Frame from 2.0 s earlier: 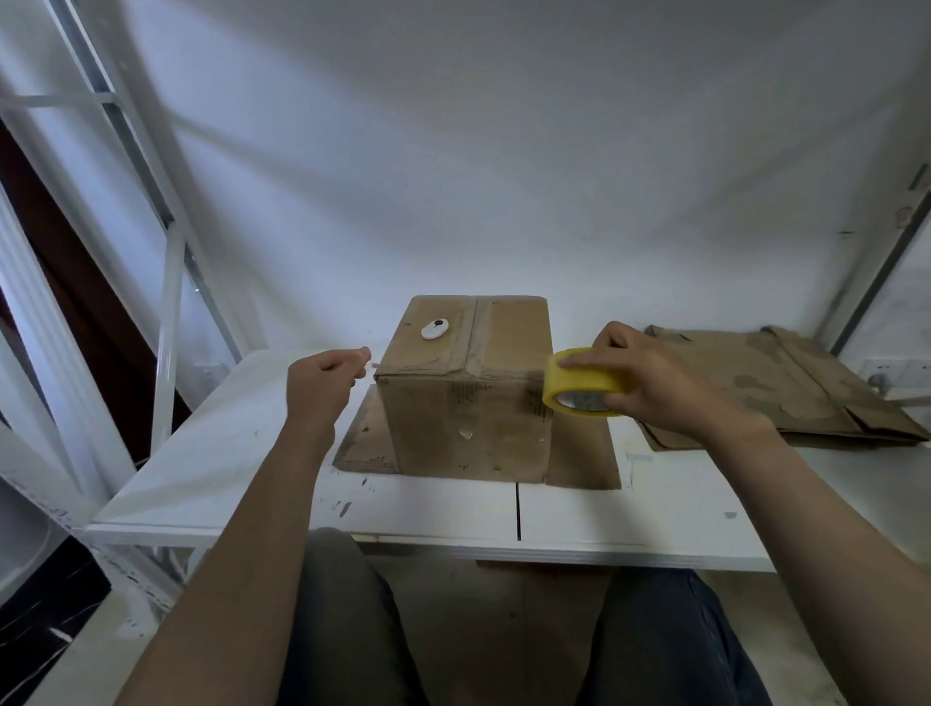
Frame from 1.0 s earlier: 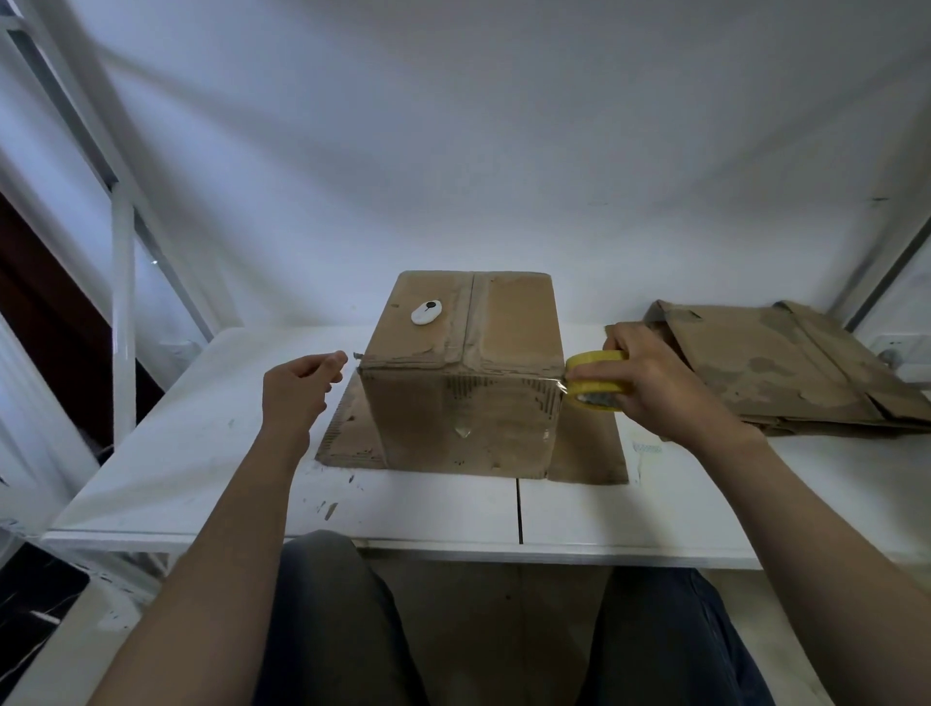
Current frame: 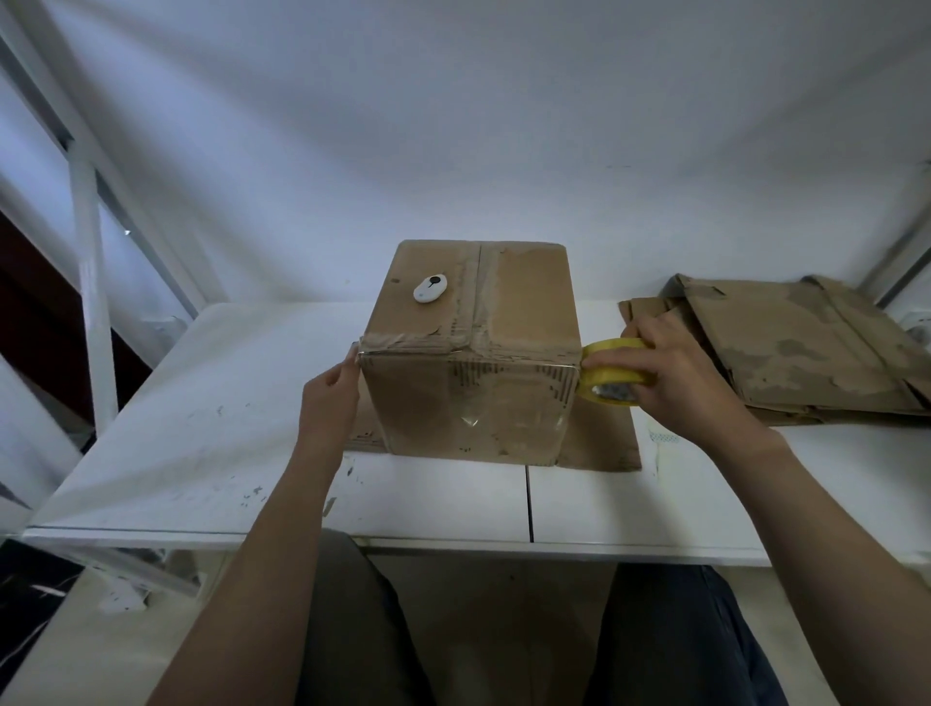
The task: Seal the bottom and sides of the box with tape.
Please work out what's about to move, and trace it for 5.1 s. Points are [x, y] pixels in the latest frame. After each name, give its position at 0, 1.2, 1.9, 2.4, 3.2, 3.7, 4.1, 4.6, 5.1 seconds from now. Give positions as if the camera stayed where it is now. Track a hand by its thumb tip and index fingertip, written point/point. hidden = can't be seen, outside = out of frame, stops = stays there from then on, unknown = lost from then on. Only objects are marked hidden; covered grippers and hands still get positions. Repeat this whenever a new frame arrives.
cardboard box with white shipping label: [473, 355] [468, 348] [470, 347] [467, 348] [463, 344] [476, 342] [473, 342] [452, 348] [434, 346]
yellow tape roll: [615, 371] [608, 370] [604, 370] [605, 371] [603, 369] [600, 371] [600, 372] [561, 385] [547, 401]
left hand: [353, 344]/[369, 375] [561, 359]/[539, 289] [399, 300]/[393, 267] [370, 292]/[383, 302] [571, 374]/[550, 283] [441, 348]/[407, 262] [372, 297]/[370, 284] [334, 293]/[320, 304] [504, 355]/[477, 329]
right hand: [614, 385]/[586, 363] [607, 384]/[579, 360] [596, 386]/[572, 358] [596, 390]/[575, 356] [602, 380]/[574, 353] [591, 383]/[570, 357] [588, 387]/[568, 353] [549, 402]/[534, 347] [534, 431]/[547, 375]

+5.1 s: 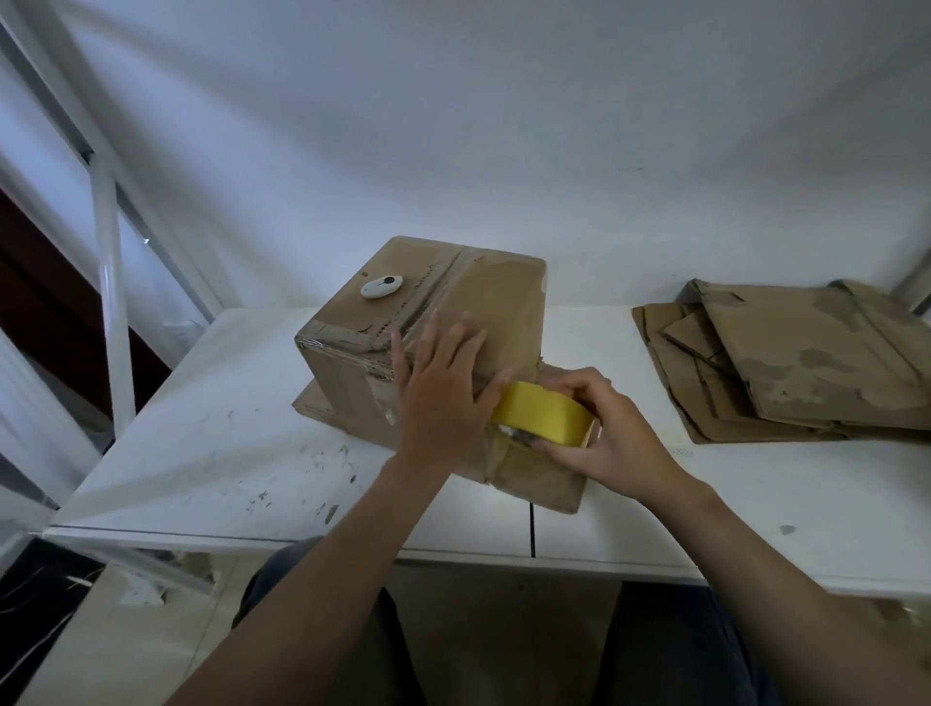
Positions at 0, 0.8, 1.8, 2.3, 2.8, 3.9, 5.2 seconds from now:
cardboard box with white shipping label: [433, 357] [435, 355] [462, 366] stops
yellow tape roll: [544, 416] [541, 426] [468, 487] [462, 485] [460, 497] [449, 498] [467, 509]
small white oval cutter: [381, 287] [381, 287] [381, 287] [381, 287] [381, 287] [415, 313] [444, 451]
left hand: [503, 367]/[477, 340] [491, 382]/[460, 358] [428, 406]/[410, 355] [438, 462]/[429, 456] [430, 462]/[436, 444] [431, 455]/[434, 446] [439, 465]/[434, 455]
right hand: [531, 447]/[544, 390] [533, 451]/[531, 402] [458, 507]/[460, 438] [447, 515]/[459, 447] [453, 351]/[444, 340] [451, 316]/[444, 311] [443, 446]/[441, 438]

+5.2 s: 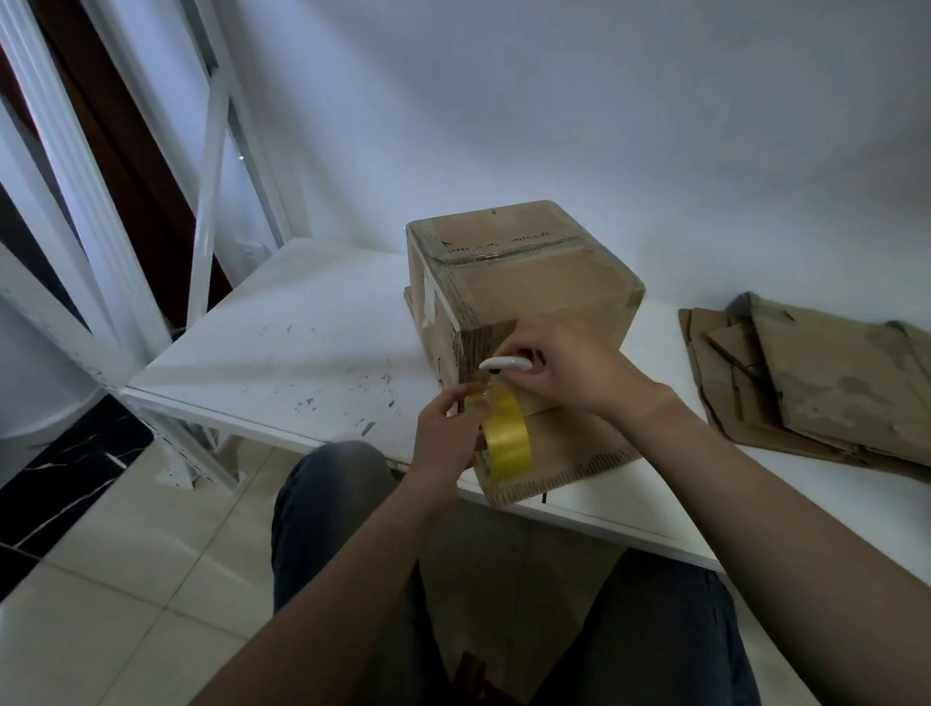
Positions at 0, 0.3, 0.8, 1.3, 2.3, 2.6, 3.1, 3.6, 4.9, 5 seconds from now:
yellow tape roll: [503, 432] [500, 444] [491, 450] [477, 445] [429, 394] [428, 393] [440, 374] [524, 368] [523, 437] [520, 441]
small white oval cutter: [505, 364] [489, 377] [529, 371] [596, 436] hidden hidden [567, 459] stops
left hand: [486, 390]/[483, 380] [486, 384]/[482, 385] [484, 396]/[480, 393] [481, 403]/[469, 387] [428, 351]/[421, 339] [427, 349]/[422, 339] [444, 327]/[436, 306] [533, 325]/[525, 305] [529, 404]/[529, 371] [528, 411]/[528, 376]
right hand: [496, 370]/[493, 365] [470, 383]/[476, 377] [521, 374]/[530, 376] [595, 431]/[594, 415] [458, 360]/[454, 297] [458, 355]/[458, 300] [494, 338]/[478, 296] [606, 304]/[621, 276] [543, 388]/[540, 392] [536, 390]/[540, 394]

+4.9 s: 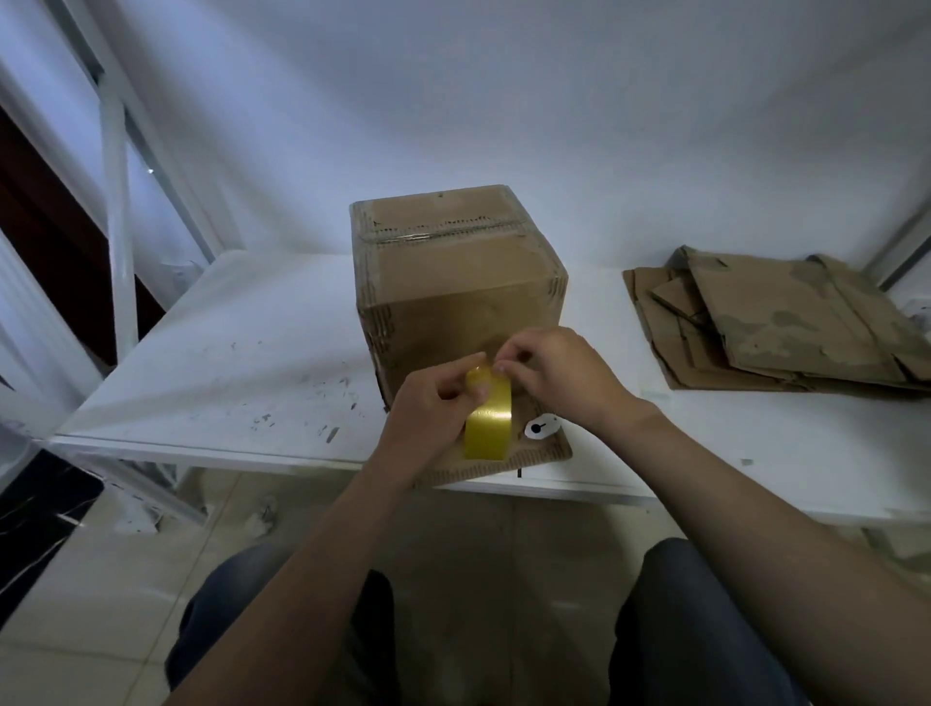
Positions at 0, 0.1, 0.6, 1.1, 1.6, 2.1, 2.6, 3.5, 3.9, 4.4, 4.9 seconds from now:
cardboard box with white shipping label: [460, 303] [460, 303] [460, 303] [460, 303] [460, 303] [460, 303] [460, 303] [456, 314] [457, 315] [469, 326] [456, 307]
yellow tape roll: [487, 415] [484, 420] [489, 431] [495, 435] [492, 436] [491, 436] [493, 437] [615, 397] stops
small white oval cutter: [543, 426] [543, 426] [543, 426] [543, 426] [543, 426] [543, 426] [543, 426] [543, 426] [583, 419] stops
left hand: [487, 381]/[483, 348] [488, 388]/[483, 354] [487, 403]/[469, 399] [487, 392]/[482, 389] [480, 393]/[482, 392] [491, 409]/[471, 384] [495, 422]/[475, 391] [514, 407]/[508, 384] [502, 416]/[497, 395] [437, 304]/[436, 281] [362, 245]/[342, 197]
right hand: [499, 364]/[498, 368] [492, 366]/[497, 370] [502, 384]/[503, 387] [497, 387]/[498, 388] [489, 388]/[489, 378] [486, 396]/[487, 397] [482, 394]/[492, 377] [567, 402]/[554, 383] [570, 419]/[571, 408] [569, 279]/[580, 252] [529, 224]/[530, 192]

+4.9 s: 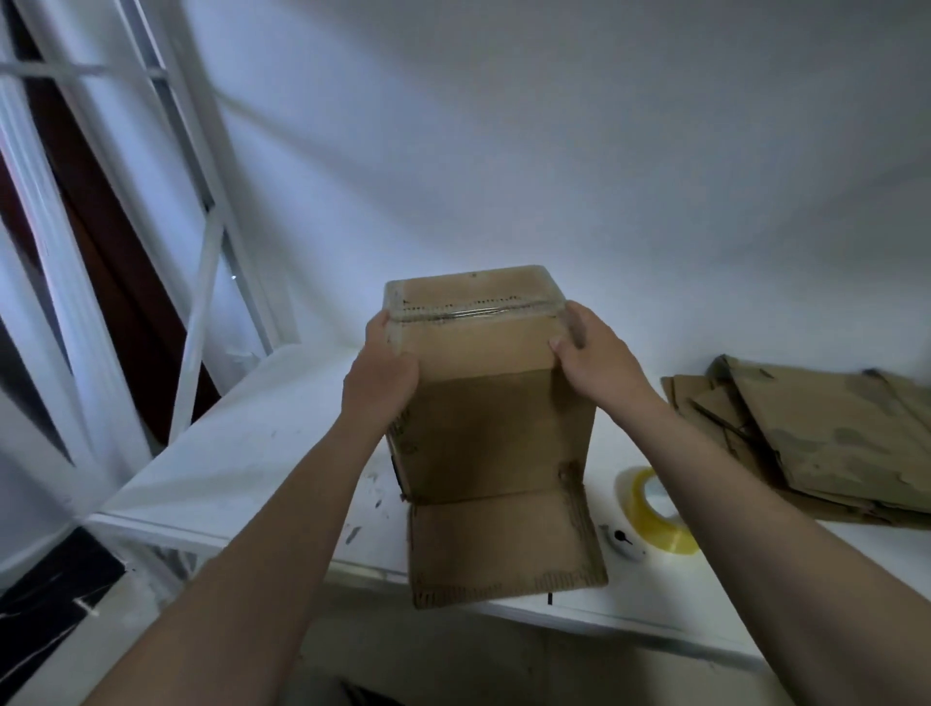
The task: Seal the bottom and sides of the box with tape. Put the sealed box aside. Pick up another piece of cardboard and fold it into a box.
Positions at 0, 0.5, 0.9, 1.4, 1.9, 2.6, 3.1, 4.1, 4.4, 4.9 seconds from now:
cardboard box with white shipping label: [487, 408] [465, 327] [470, 425] [443, 334] [413, 370] [290, 352] [265, 319] [288, 318] stops
stained cardboard carton marked 24: [835, 434] [835, 434] [835, 434] [835, 434] [835, 434] [835, 434] [835, 434] [835, 434] [835, 434] [912, 438]
left hand: [401, 347]/[388, 305] [396, 387]/[353, 304] [363, 373]/[371, 379] [345, 379]/[313, 322] [351, 437]/[329, 373] [275, 414]/[224, 352] [263, 392]/[239, 345] [672, 431]/[667, 376] [765, 471]/[766, 425] [785, 461]/[811, 455]
right hand: [558, 333]/[559, 304] [548, 402]/[600, 301] [561, 356]/[552, 369] [531, 382]/[545, 303] [496, 441]/[497, 363] [364, 418]/[327, 362] [321, 392]/[288, 336] [738, 448]/[751, 406] [821, 504]/[839, 457] [867, 514]/[862, 469]

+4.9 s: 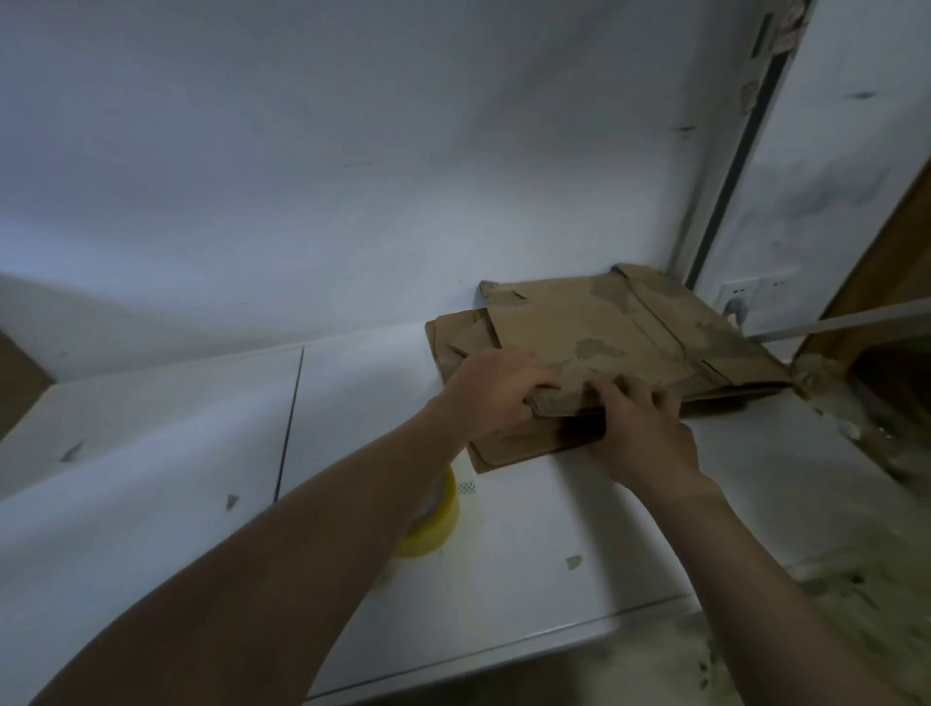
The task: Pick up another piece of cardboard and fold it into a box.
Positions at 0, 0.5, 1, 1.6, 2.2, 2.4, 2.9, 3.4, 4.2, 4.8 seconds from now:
stained cardboard carton marked 24: [626, 339] [606, 245] outside outside outside outside outside outside outside outside
left hand: [525, 398]/[551, 381] [478, 283]/[477, 278] [28, 345]/[32, 359] outside outside outside outside outside outside outside
right hand: [600, 435]/[594, 384] [558, 388]/[589, 293] [145, 368]/[204, 274] outside outside [8, 415]/[2, 315] [4, 414]/outside outside/[33, 348] outside outside

